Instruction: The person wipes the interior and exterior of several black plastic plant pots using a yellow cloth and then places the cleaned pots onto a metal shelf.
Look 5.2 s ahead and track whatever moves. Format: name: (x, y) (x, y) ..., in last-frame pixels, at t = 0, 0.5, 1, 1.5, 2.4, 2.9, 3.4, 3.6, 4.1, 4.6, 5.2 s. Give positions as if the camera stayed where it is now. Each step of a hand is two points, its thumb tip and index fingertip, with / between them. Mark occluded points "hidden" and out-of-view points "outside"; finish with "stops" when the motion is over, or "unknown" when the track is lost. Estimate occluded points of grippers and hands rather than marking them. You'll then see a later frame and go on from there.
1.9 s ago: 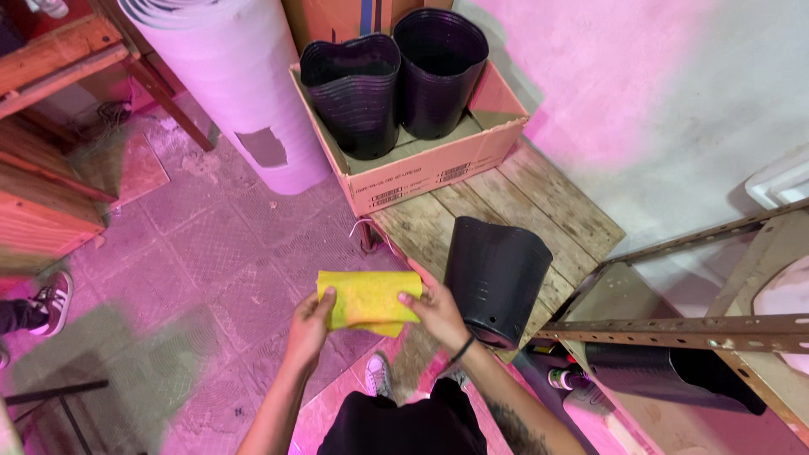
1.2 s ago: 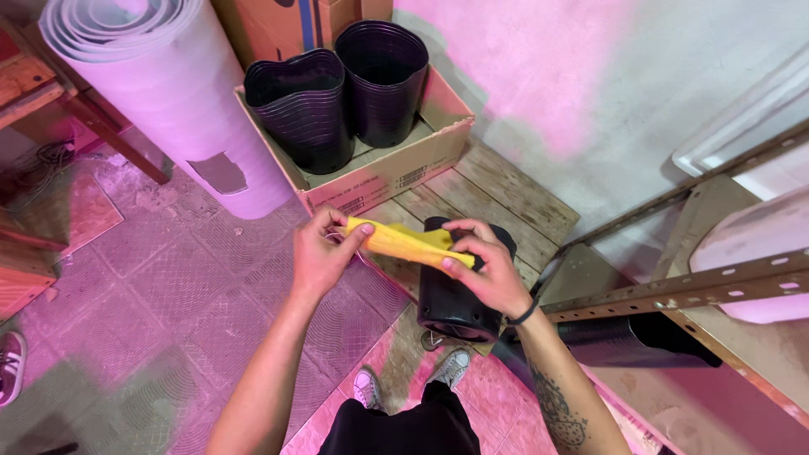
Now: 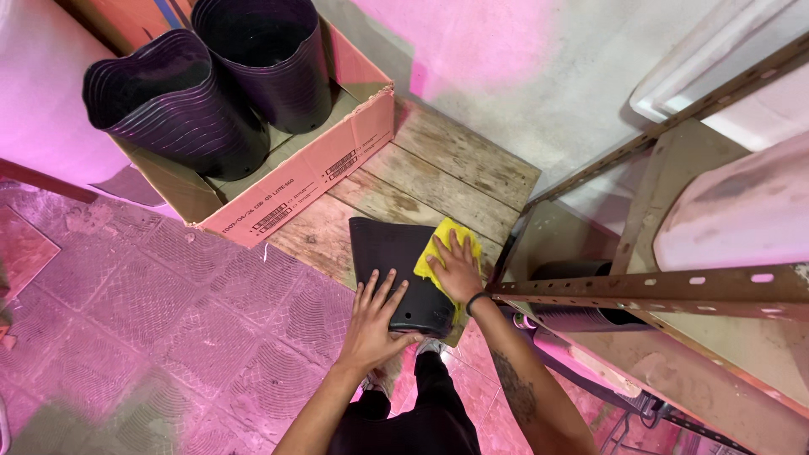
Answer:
yellow cloth: (446, 254) (424, 283) (440, 280) (438, 288) (400, 301) (432, 284) (418, 284) (429, 241) (394, 272) (418, 277) (411, 284)
black plastic plant pot: (402, 274) (388, 269) (411, 254) (410, 249) (369, 260) (402, 259) (384, 250) (381, 265) (354, 268) (374, 262) (379, 251)
left hand: (424, 339)/(406, 282) (395, 335)/(377, 287) (406, 343)/(389, 287) (424, 344)/(420, 281) (364, 334)/(349, 285) (382, 340)/(371, 287) (409, 336)/(397, 274) (406, 333)/(384, 274) (364, 335)/(341, 281) (364, 347)/(350, 283) (408, 332)/(394, 275)
right hand: (421, 262)/(425, 242) (409, 297)/(412, 266) (430, 306)/(439, 262) (408, 329)/(404, 298) (389, 320)/(379, 290) (418, 314)/(424, 268) (402, 319)/(392, 286) (405, 263)/(407, 236) (382, 293)/(379, 264) (414, 288)/(421, 247) (396, 319)/(386, 288)

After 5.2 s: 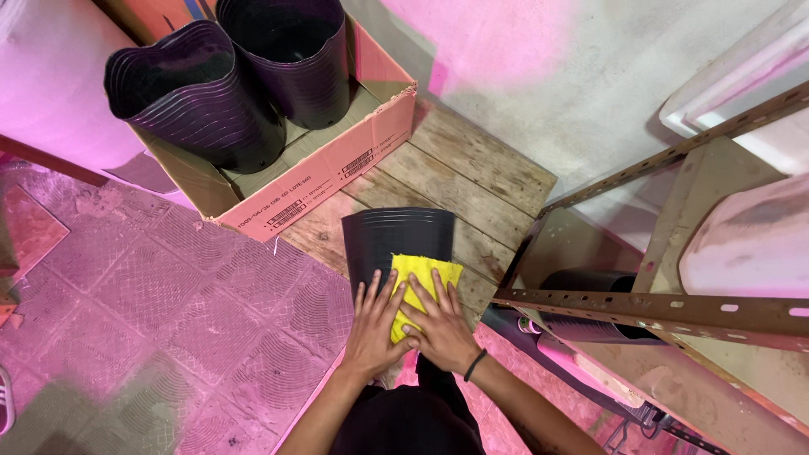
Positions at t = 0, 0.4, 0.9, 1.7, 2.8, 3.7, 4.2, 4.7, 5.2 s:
yellow cloth: (422, 289) (407, 285) (416, 277) (428, 252) (407, 304) (472, 447) outside outside (666, 401)
black plastic plant pot: (393, 255) (375, 257) (376, 267) (378, 268) (347, 304) (461, 410) outside outside (683, 376)
left hand: (418, 339)/(406, 279) (401, 338)/(378, 281) (399, 343)/(371, 283) (397, 340)/(381, 280) (308, 321)/(293, 297) (394, 411)/(392, 371) outside (609, 447)/(617, 407) (623, 346)/(626, 315)
right hand: (405, 323)/(397, 291) (394, 306)/(390, 272) (414, 287)/(424, 249) (410, 276)/(410, 244) (408, 273)/(401, 262) (496, 396)/(484, 368) outside outside (691, 396)/(692, 375)

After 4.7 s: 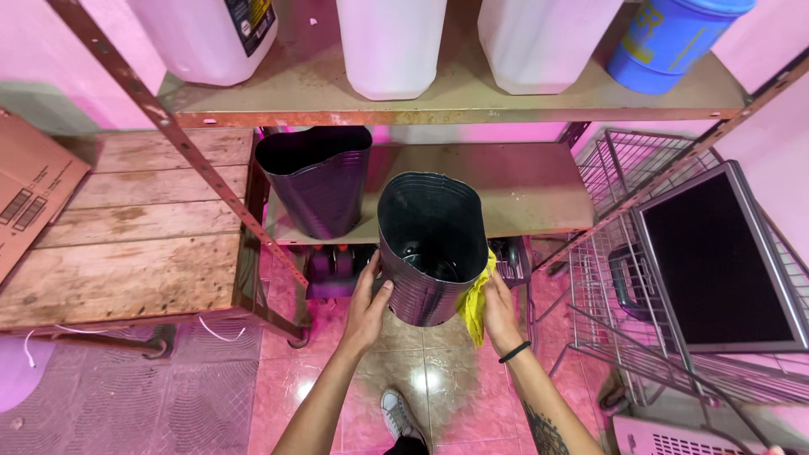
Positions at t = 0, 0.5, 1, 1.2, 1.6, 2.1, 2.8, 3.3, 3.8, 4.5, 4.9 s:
yellow cloth: (475, 301) (454, 229) (470, 233) (469, 272) (431, 332) (255, 343) outside outside outside outside outside
black plastic plant pot: (430, 249) (418, 192) (416, 184) stops
left hand: (390, 282)/(380, 248) (385, 209)/(374, 187) (374, 235)/(364, 212) (347, 282)/(339, 256) (227, 416)/(212, 372) outside outside outside outside outside outside
right hand: (488, 279)/(488, 260) (461, 209)/(457, 197) (483, 228)/(477, 221) (485, 265)/(473, 257) (449, 328)/(435, 313) (267, 325)/(258, 312) outside/(6, 218) outside outside outside outside

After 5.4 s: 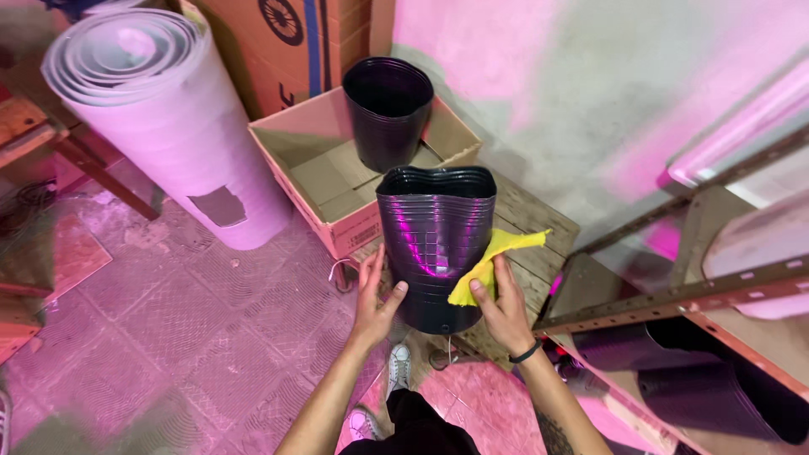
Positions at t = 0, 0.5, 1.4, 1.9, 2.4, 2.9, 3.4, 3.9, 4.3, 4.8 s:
yellow cloth: (490, 260) (503, 323) (505, 283) (484, 294) (510, 295) (495, 305) (476, 300) (462, 318) (495, 295) (497, 310)
black plastic plant pot with dented rim: (435, 246) (472, 299) (468, 300) (453, 297) (477, 287) (477, 277) (452, 279) (434, 284) (457, 279) (472, 279)
left hand: (403, 284)/(381, 244) (441, 311)/(432, 293) (484, 374)/(466, 308) (458, 360)/(436, 307) (465, 359)/(441, 306) (498, 360)/(480, 304) (471, 355)/(447, 298) (436, 350)/(411, 302) (441, 353)/(416, 301) (492, 351)/(477, 303)
right hand: (472, 279)/(490, 244) (483, 344)/(494, 308) (482, 307)/(480, 281) (463, 318)/(458, 291) (501, 316)/(501, 283) (475, 345)/(472, 312) (464, 334)/(456, 303) (452, 345)/(442, 314) (493, 316)/(490, 285) (478, 347)/(477, 314)

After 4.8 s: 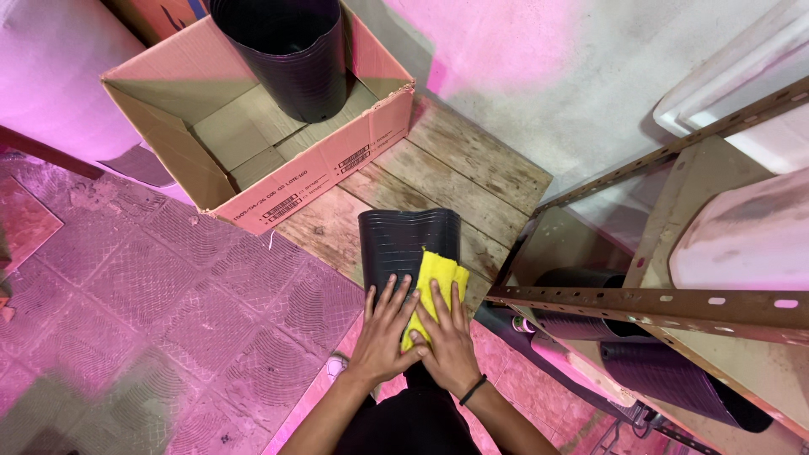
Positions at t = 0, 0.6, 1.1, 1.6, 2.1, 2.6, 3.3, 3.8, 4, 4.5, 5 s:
yellow cloth: (437, 291) (413, 291) (414, 277) (467, 281) (449, 303) (429, 280) (434, 270) (461, 276) (463, 286) (442, 281) (414, 288)
black plastic plant pot with dented rim: (406, 259) (389, 255) (370, 268) (429, 265) (423, 252) (396, 249) (393, 263) (431, 262) (434, 251) (419, 250) (400, 248)
left hand: (422, 344)/(411, 287) (390, 338)/(376, 278) (367, 344)/(349, 289) (406, 342)/(389, 288) (430, 344)/(417, 275) (390, 324)/(374, 265) (376, 336)/(354, 281) (420, 321)/(407, 274) (452, 320)/(437, 262) (434, 331)/(411, 263) (393, 335)/(374, 274)
right hand: (414, 333)/(414, 296) (398, 326)/(385, 296) (395, 311)/(389, 276) (439, 316)/(447, 274) (422, 347)/(415, 312) (406, 311)/(396, 280) (435, 292)/(442, 249) (442, 304)/(455, 266) (437, 323)/(441, 286) (431, 307)/(429, 271) (402, 330)/(389, 298)

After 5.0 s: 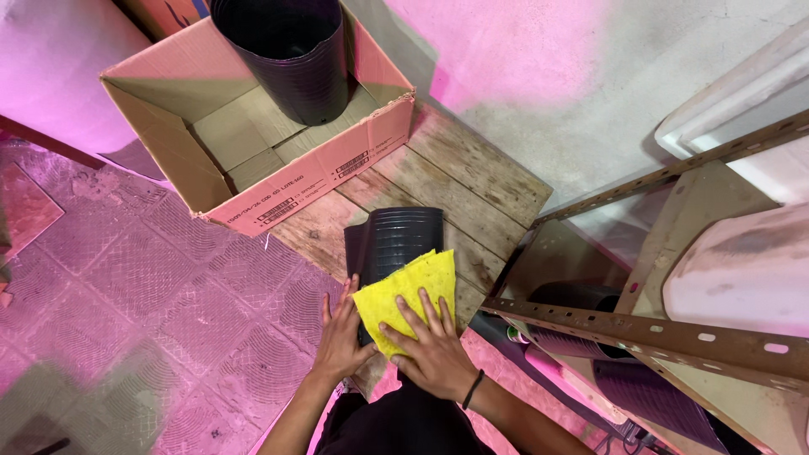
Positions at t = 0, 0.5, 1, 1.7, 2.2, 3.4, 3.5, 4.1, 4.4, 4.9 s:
yellow cloth: (407, 298) (423, 287) (456, 299) (450, 251) (422, 276) (437, 393) (448, 413) outside outside outside
black plastic plant pot with dented rim: (394, 258) (372, 279) (423, 275) (411, 266) (384, 275) (405, 327) (419, 347) outside outside outside
left hand: (383, 346)/(368, 282) (362, 349)/(340, 296) (398, 342)/(386, 293) (425, 341)/(408, 273) (382, 339)/(362, 286) (346, 350)/(347, 311) (364, 363)/(366, 324) outside outside outside/(684, 444)
right hand: (392, 341)/(382, 308) (406, 316)/(410, 276) (443, 325)/(464, 286) (434, 272)/(442, 243) (416, 301)/(417, 266) (457, 360)/(451, 333) (470, 381)/(461, 353) outside outside outside

